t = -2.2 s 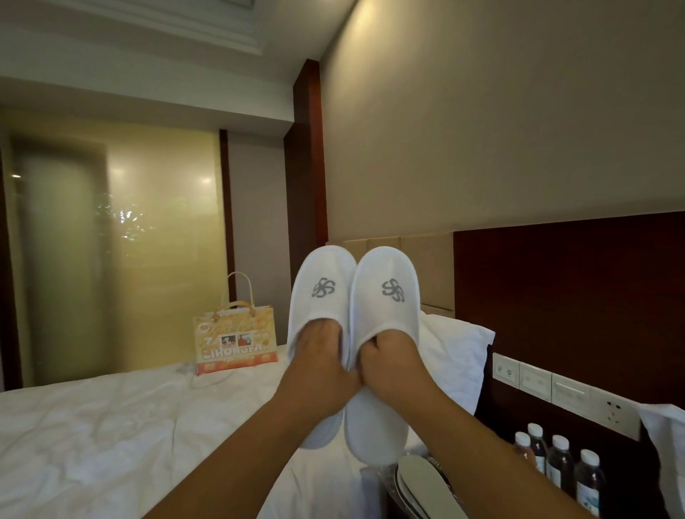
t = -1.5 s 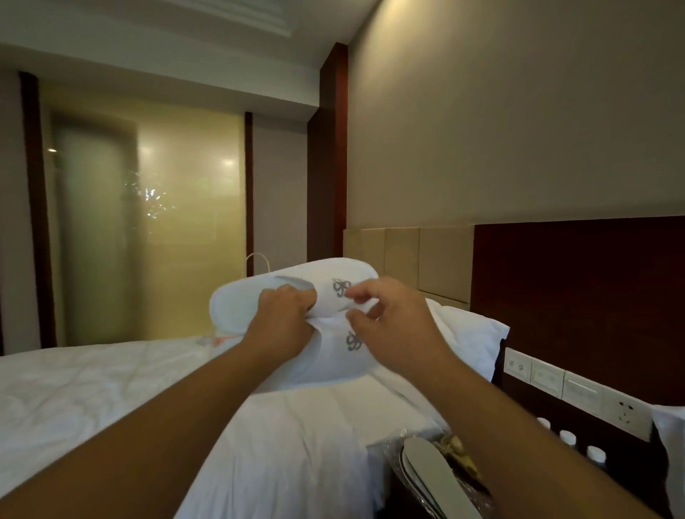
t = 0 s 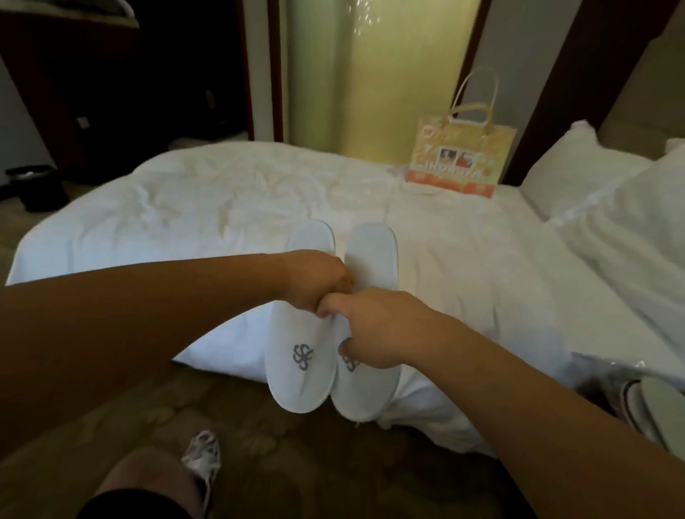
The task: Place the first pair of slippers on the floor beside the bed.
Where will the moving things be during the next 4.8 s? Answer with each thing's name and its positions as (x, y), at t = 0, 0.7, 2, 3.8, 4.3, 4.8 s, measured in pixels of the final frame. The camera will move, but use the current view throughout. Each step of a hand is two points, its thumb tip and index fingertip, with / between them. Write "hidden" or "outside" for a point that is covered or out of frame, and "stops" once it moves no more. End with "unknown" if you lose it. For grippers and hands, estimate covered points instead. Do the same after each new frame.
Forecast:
all-white slipper with grey logo: (370, 321) (321, 416) (312, 445) (313, 443) (313, 449) (316, 442)
all-white slipper with grey logo: (305, 319) (282, 417) (285, 436) (283, 436) (284, 437) (286, 431)
left hand: (328, 310)/(330, 305) (296, 392)/(306, 386) (284, 441)/(292, 425) (304, 436)/(309, 416) (289, 439)/(291, 426) (284, 437)/(294, 422)
right hand: (340, 345)/(316, 305) (297, 408)/(295, 410) (306, 437)/(308, 421) (301, 396)/(308, 399) (303, 449)/(309, 439) (305, 440)/(310, 430)

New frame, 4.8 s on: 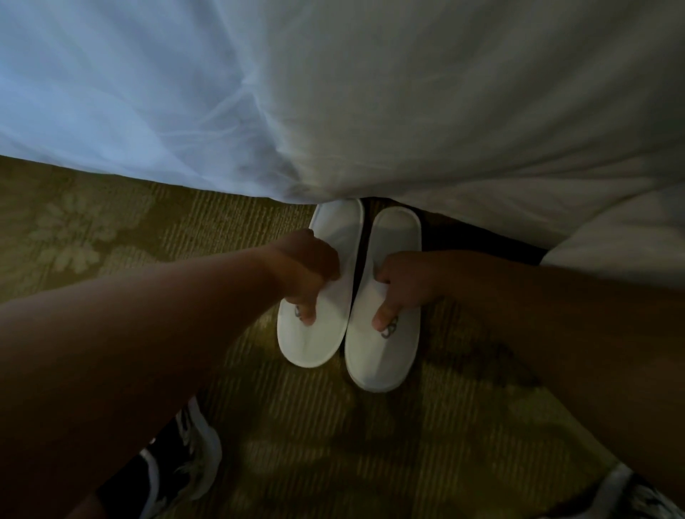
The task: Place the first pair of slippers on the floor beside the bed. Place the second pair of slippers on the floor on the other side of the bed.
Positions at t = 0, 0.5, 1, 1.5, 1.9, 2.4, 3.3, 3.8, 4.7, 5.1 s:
left hand: (319, 319)/(338, 274) (325, 325)/(347, 280) (364, 318)/(344, 259) (331, 282)/(341, 223) unknown
right hand: (367, 324)/(374, 282) (367, 322)/(375, 281) (360, 293)/(393, 293) (486, 409)/(496, 237) unknown

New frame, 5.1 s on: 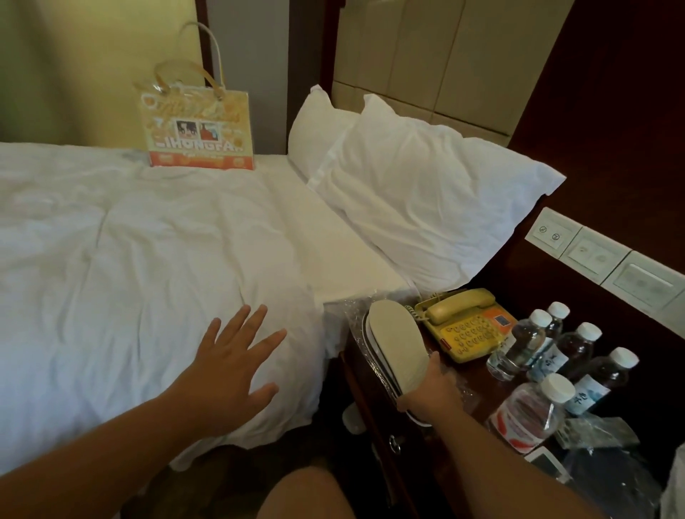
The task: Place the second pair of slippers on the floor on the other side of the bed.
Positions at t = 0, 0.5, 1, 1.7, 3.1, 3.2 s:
white slipper with dark trim: (400, 349) (418, 350) (435, 314) (331, 236) (170, 201) (157, 204)
white slipper with dark trim: (380, 360) (398, 361) (399, 329) (265, 246) outside outside
left hand: (282, 381)/(285, 321) (283, 386)/(288, 325) (309, 395)/(308, 333) (267, 310)/(254, 228) outside outside
right hand: (396, 407)/(439, 351) (411, 403)/(449, 378) (419, 371)/(468, 341) (250, 330)/(312, 279) outside outside

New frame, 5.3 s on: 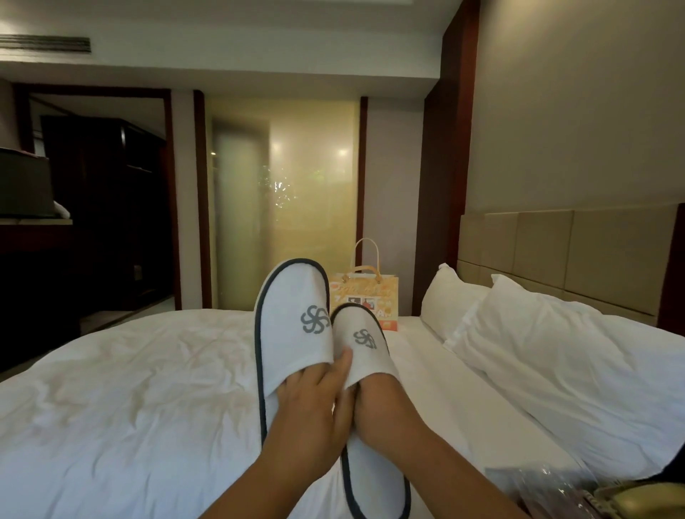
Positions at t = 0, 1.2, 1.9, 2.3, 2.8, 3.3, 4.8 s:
white slipper with dark trim: (370, 407) (362, 406) (390, 390) (386, 389) (387, 392) (351, 409) (222, 193)
white slipper with dark trim: (293, 369) (301, 365) (301, 381) (293, 385) (282, 391) (278, 400) (171, 194)
left hand: (357, 386)/(355, 339) (309, 354)/(328, 321) (323, 375)/(313, 396) unknown
right hand: (353, 395)/(352, 404) (347, 405)/(331, 380) (368, 391)/(381, 375) (362, 383)/(364, 408) (360, 380)/(360, 376) (323, 394)/(317, 404) (194, 196)/(210, 197)

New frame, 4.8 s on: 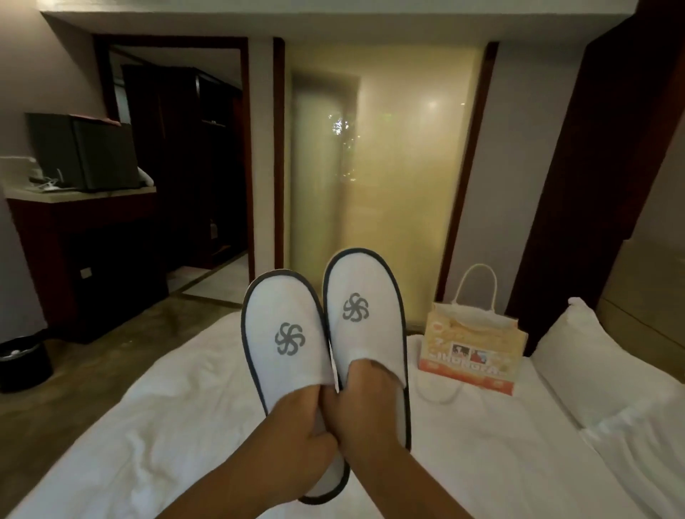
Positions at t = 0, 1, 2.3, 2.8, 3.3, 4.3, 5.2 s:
white slipper with dark trim: (367, 358) outside hidden outside (75, 205) (191, 188) (257, 184)
white slipper with dark trim: (293, 383) outside outside outside (43, 219) (182, 204) (249, 197)
left hand: (326, 421)/(344, 376) outside outside outside (44, 186)/(44, 198) (181, 189)/(179, 198) (255, 183)/(257, 190)
right hand: (326, 374)/(345, 358) outside unknown

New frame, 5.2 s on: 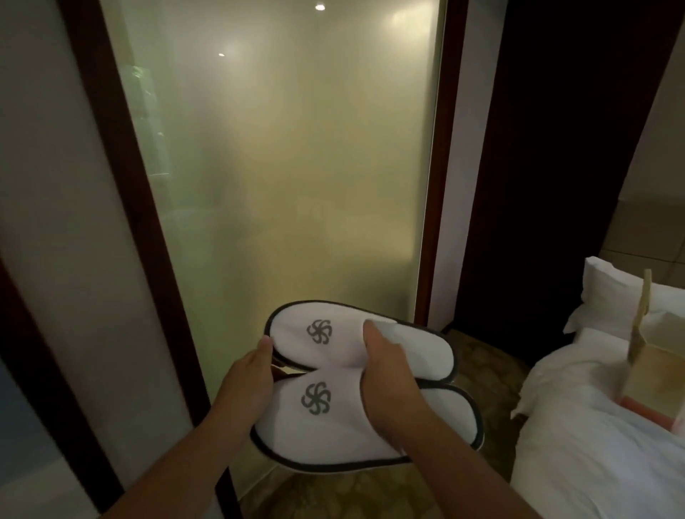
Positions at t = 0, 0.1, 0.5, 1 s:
white slipper with dark trim: (362, 342) (357, 325) (359, 283) (415, 265)
white slipper with dark trim: (362, 419) (358, 392) (368, 327) (406, 301)
left hand: (263, 332)/(283, 352) (273, 317)/(290, 335) (308, 279)/(319, 293) (370, 263)/(378, 278)
right hand: (356, 327)/(347, 335) (344, 326)/(354, 318) (372, 298)/(371, 279) (414, 287)/(418, 269)

